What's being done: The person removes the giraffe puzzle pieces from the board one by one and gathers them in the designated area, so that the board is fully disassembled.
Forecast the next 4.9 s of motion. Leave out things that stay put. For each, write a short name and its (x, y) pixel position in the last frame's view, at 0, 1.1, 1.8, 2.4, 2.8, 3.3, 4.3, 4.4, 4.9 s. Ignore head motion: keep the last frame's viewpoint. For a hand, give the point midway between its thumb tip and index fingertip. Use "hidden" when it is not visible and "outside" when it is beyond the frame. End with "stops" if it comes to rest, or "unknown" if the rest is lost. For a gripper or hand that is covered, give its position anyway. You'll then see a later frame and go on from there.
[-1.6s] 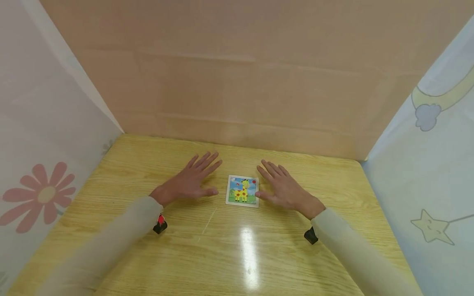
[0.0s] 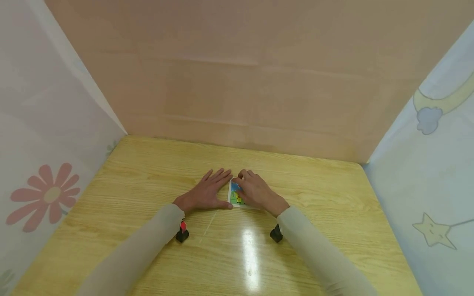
blue sky puzzle piece with cloud: (236, 184) (235, 184) (237, 183) (238, 183) (247, 180) (268, 185) (271, 186) (271, 186) hidden
right hand: (237, 188) (235, 186) (235, 187) (238, 182) (247, 178) (271, 182) (269, 179) (265, 180) (250, 185)

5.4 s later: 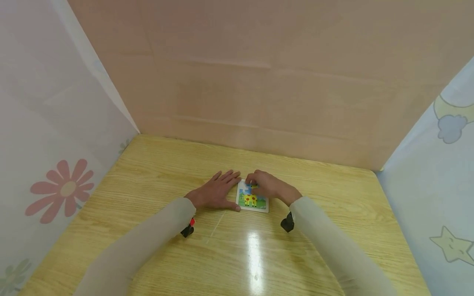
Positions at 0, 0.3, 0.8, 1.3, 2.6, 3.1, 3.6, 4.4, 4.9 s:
giraffe head puzzle piece: (253, 186) (252, 186) (252, 185) (252, 185) (252, 186) (255, 185) (274, 184) (293, 189) (292, 191)
right hand: (252, 190) (251, 190) (251, 191) (252, 186) (254, 187) (257, 183) (276, 183) (296, 190) (295, 192)

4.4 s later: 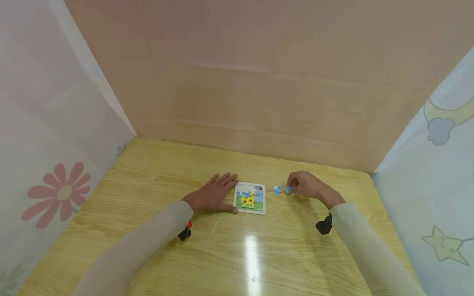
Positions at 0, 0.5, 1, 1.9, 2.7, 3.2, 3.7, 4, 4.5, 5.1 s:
puzzle piece with red sun: (260, 189) (260, 189) (260, 189) (260, 189) (259, 191) (259, 192) (257, 189) (258, 190) (266, 189) (286, 188)
right hand: (293, 192) (292, 193) (291, 192) (266, 192) (258, 198) (257, 197) (257, 192) (258, 190) (267, 188) (287, 189)

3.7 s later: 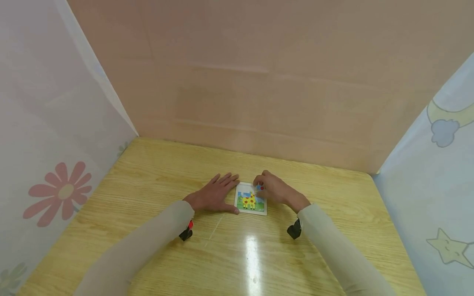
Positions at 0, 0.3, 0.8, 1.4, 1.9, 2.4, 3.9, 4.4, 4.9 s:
puzzle piece with red sun: (259, 188) (260, 189) (268, 188) (288, 187) (301, 191) (305, 194) hidden (309, 196) (309, 196)
right hand: (258, 192) (260, 189) (269, 187) (289, 188) (304, 192) (309, 194) (273, 190) (252, 194) (245, 197)

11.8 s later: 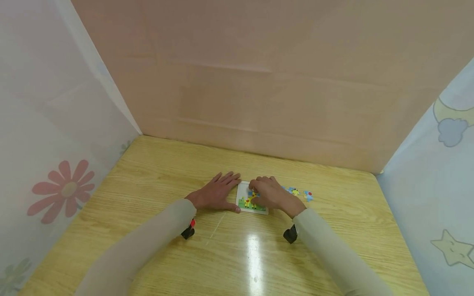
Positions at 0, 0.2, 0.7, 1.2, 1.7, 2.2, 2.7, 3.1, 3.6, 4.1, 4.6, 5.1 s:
giraffe neck and body puzzle piece: (253, 196) (253, 196) (252, 195) (251, 196) (252, 196) (254, 195) (267, 196) (280, 196) (292, 199) (298, 203) stops
right hand: (254, 198) (254, 198) (252, 199) (252, 197) (253, 197) (257, 194) (272, 193) (285, 192) (298, 196) (304, 200) stops

